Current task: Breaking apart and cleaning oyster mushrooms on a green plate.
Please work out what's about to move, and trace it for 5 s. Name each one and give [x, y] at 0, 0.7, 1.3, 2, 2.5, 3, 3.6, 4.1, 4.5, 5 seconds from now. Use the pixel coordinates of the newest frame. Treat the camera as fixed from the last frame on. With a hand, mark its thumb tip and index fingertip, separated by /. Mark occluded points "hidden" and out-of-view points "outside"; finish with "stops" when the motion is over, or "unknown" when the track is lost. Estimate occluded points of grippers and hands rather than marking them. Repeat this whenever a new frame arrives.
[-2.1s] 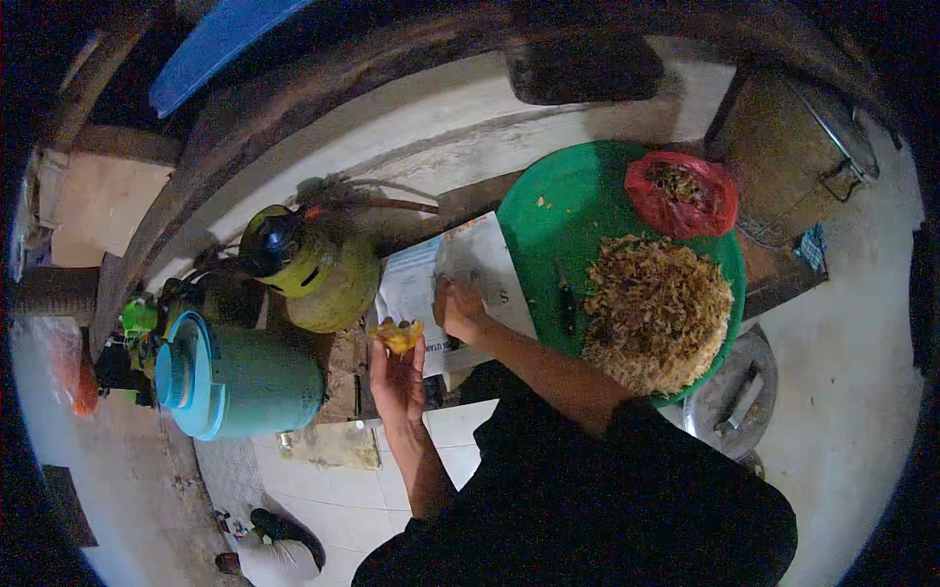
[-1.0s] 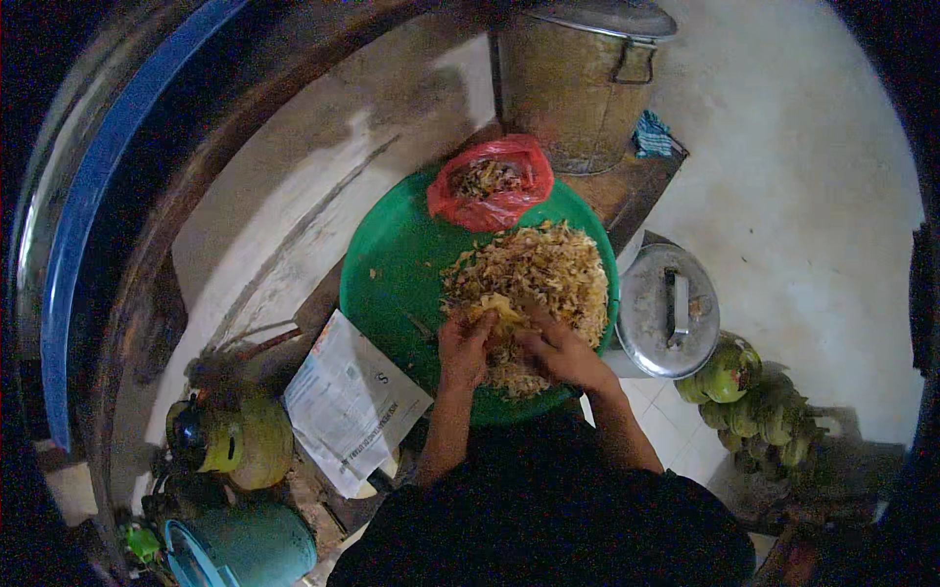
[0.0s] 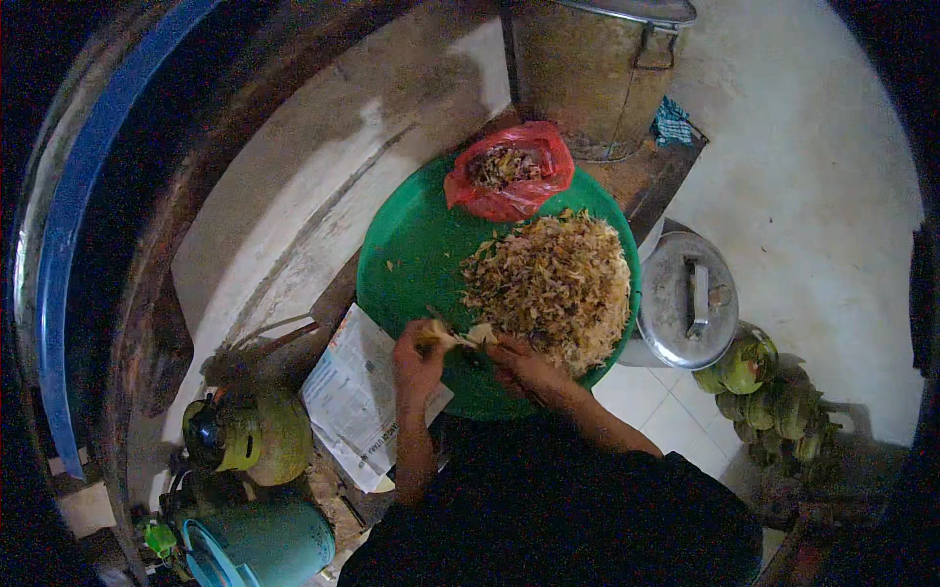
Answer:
yellow-brown food chunk: [436, 336] [517, 321] [547, 313] [543, 291] [531, 284] stops
small black-handled knife: hidden [601, 393] [618, 386] [617, 379] [620, 352] [620, 359] [614, 363] [615, 354] [615, 359] [615, 366]
small pale food piece: [480, 335] [477, 355] [474, 375] [474, 375] [474, 375] hidden hidden hidden hidden hidden
left hand: [442, 339]/[436, 322] [513, 302]/[513, 289] [550, 315]/[547, 301] [543, 300]/[542, 283] [537, 294]/[532, 280] [540, 292]/[533, 276] [542, 294]/[532, 268] [537, 289]/[528, 275] [539, 286]/[534, 275] [538, 288]/[537, 273]
right hand: [491, 349]/[483, 346] [575, 329]/[567, 307] [595, 321]/[588, 294] [581, 312]/[570, 294] [596, 285]/[590, 262] [586, 288]/[573, 272] [573, 300]/[565, 278] [581, 290]/[574, 263] [575, 298]/[570, 278] [575, 305]/[568, 278]

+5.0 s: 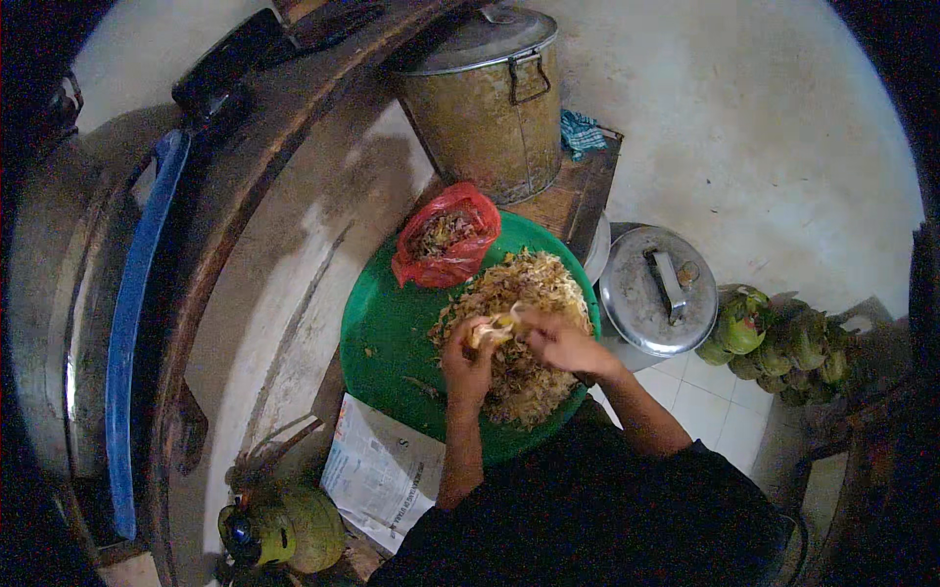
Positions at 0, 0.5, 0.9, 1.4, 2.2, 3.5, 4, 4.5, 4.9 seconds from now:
yellow-brown food chunk: [486, 333] [483, 333] [470, 332] [469, 331] [470, 335] [467, 335] [473, 338] [473, 336] [463, 339]
small black-handled knife: [585, 379] [577, 382] [580, 349] [574, 368] hidden [573, 362] [572, 362] [571, 361] [577, 352]
right hand: [528, 338]/[515, 317] [518, 335]/[508, 317] [547, 289]/[538, 277] [521, 319]/[509, 303] [518, 334]/[503, 314] [525, 322]/[518, 312] [515, 335]/[506, 326] [522, 319]/[518, 308] [523, 316]/[515, 307]

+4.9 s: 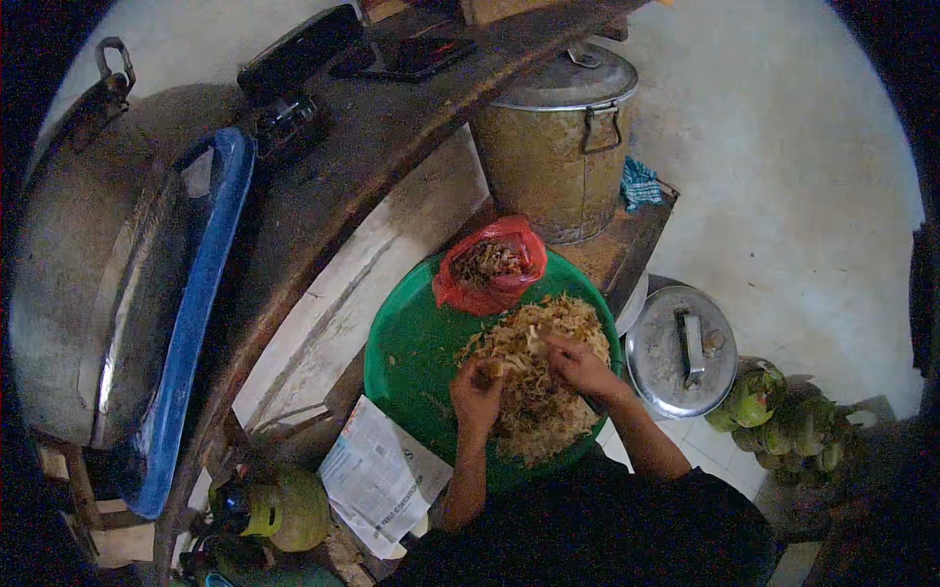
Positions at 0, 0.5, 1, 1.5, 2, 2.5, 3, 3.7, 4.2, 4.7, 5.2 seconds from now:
yellow-brown food chunk: [489, 371] [509, 365] [512, 367] [504, 376] [504, 375] [516, 365] [510, 373] [506, 373] [519, 370] [520, 358] [520, 357]
small black-handled knife: [593, 405] [591, 411] [589, 417] hidden hidden hidden hidden hidden [575, 424] stops
left hand: [502, 373]/[495, 363] [509, 364]/[505, 356] [514, 372]/[511, 363] [510, 374]/[505, 367] [507, 376]/[503, 371] [516, 371]/[514, 364] [509, 378]/[504, 367] [508, 379]/[500, 369] [519, 377]/[513, 363] stops
right hand: [551, 361]/[545, 350] [544, 373]/[537, 358] [547, 369]/[538, 357] [536, 382]/[528, 360] [537, 382]/[529, 362] [540, 382]/[536, 361] [540, 387]/[529, 369] [532, 387]/[524, 366] [539, 378]/[532, 369] [541, 367]/[533, 367] [545, 369]/[537, 356]

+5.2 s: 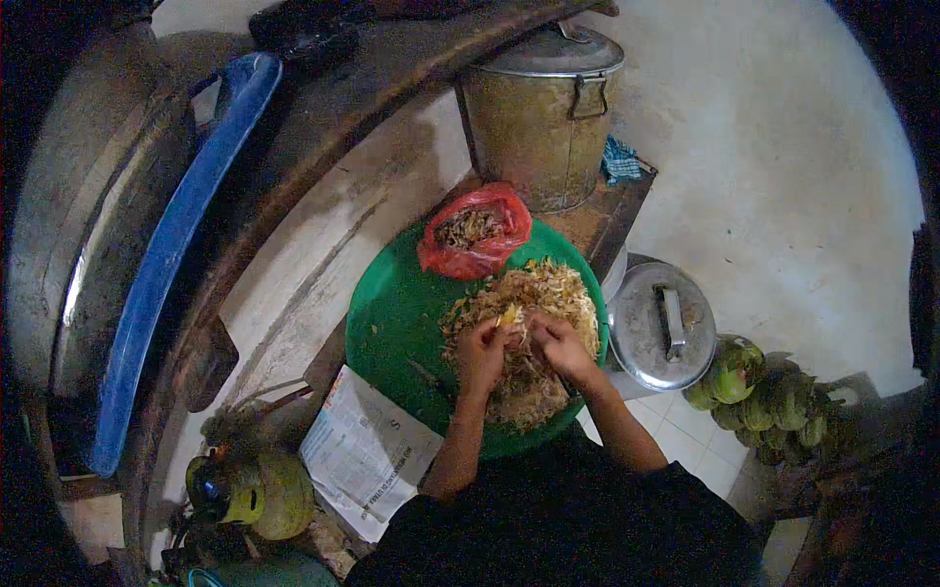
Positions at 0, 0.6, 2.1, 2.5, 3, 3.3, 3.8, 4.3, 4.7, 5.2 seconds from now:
yellow-brown food chunk: [507, 318] [509, 288] [517, 303] [515, 305] [521, 284] [511, 315] [523, 306] [521, 301] hidden hidden
small black-handled knife: [568, 386] [573, 359] [575, 379] [573, 373] [578, 356] [584, 369] [589, 372] [586, 365] [601, 363] [593, 398]
left hand: [505, 326]/[503, 321] [506, 292]/[504, 288] [514, 307]/[511, 299] [512, 308]/[508, 298] [507, 286]/[509, 280] [522, 332]/[519, 329] [526, 310]/[523, 302] [520, 303]/[519, 298] [455, 318]/[449, 313] [469, 428]/[453, 416]
right hand: [531, 331]/[523, 319] [528, 305]/[523, 296] [535, 318]/[525, 311] [538, 318]/[529, 302] [544, 299]/[534, 281] [563, 309]/[562, 294] [552, 321]/[543, 310] [557, 312]/[546, 294] [569, 314]/[560, 295] [568, 341]/[564, 326]

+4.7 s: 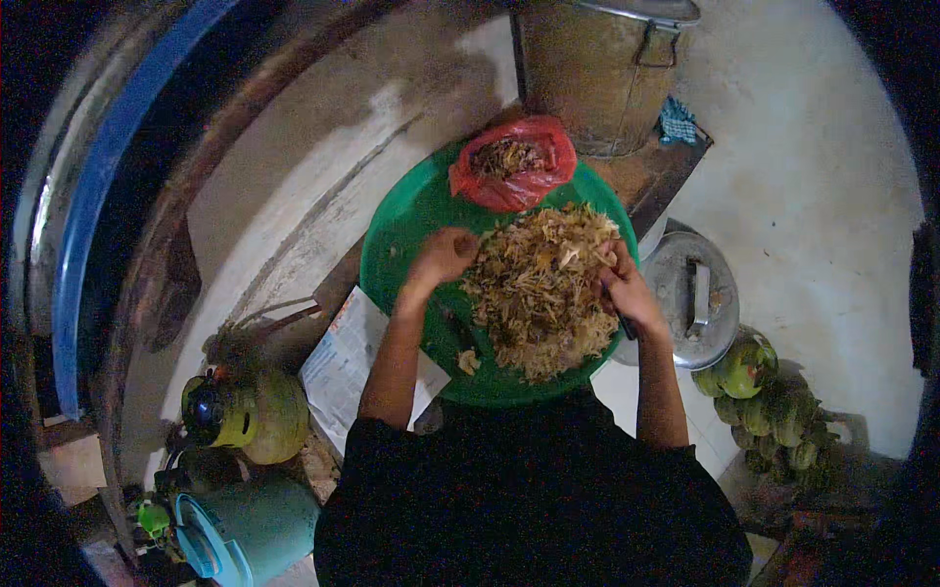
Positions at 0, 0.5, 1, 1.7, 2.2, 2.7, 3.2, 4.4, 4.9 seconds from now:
small black-handled knife: [627, 327] [612, 362] [610, 366] [607, 371] [602, 366] [589, 366] stops
small pale food piece: [468, 361] [468, 361] [540, 294] [544, 287] [537, 281] [529, 281] [531, 284] stops
left hand: [482, 249]/[476, 243] [478, 368]/[464, 352] [540, 302]/[536, 294] [541, 291]/[536, 279] [535, 287]/[528, 273] [526, 291]/[519, 275] [524, 290]/[513, 273] [526, 287]/[522, 276] [523, 291]/[523, 280]
right hand: [604, 267]/[598, 246] [598, 296]/[596, 278] [557, 314]/[550, 287] [570, 304]/[561, 283] [563, 298]/[556, 280] [553, 305]/[547, 281] [554, 301]/[546, 276] [551, 304]/[545, 284] [557, 312]/[551, 282]

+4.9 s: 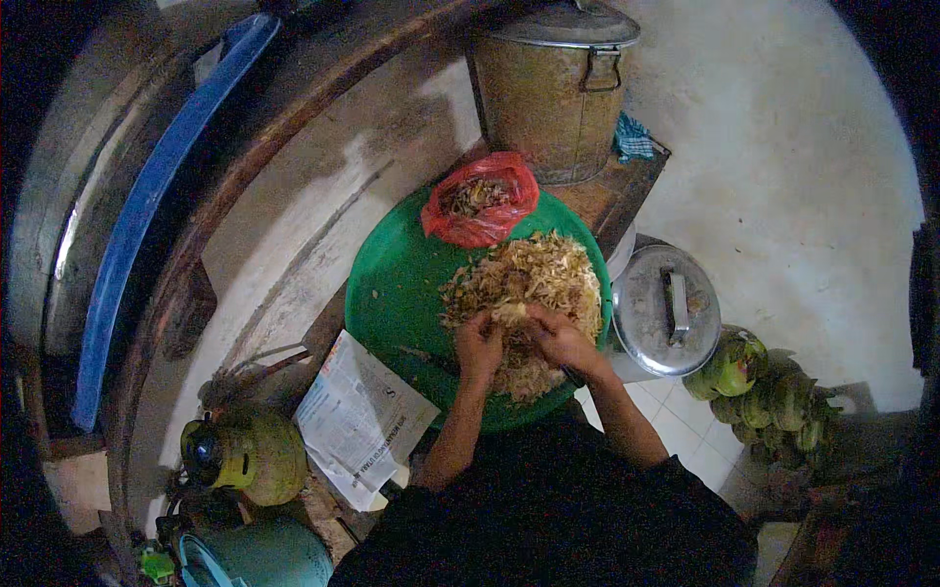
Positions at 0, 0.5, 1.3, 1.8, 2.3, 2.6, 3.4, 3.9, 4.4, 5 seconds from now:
right hand: [533, 335]/[524, 308] [531, 320]/[523, 305] [521, 328]/[515, 312] [521, 327]/[515, 312] [519, 338]/[520, 329] [525, 332]/[529, 300] [533, 324]/[529, 308] [537, 325]/[531, 311] [526, 336]/[523, 316] [527, 344]/[520, 320]

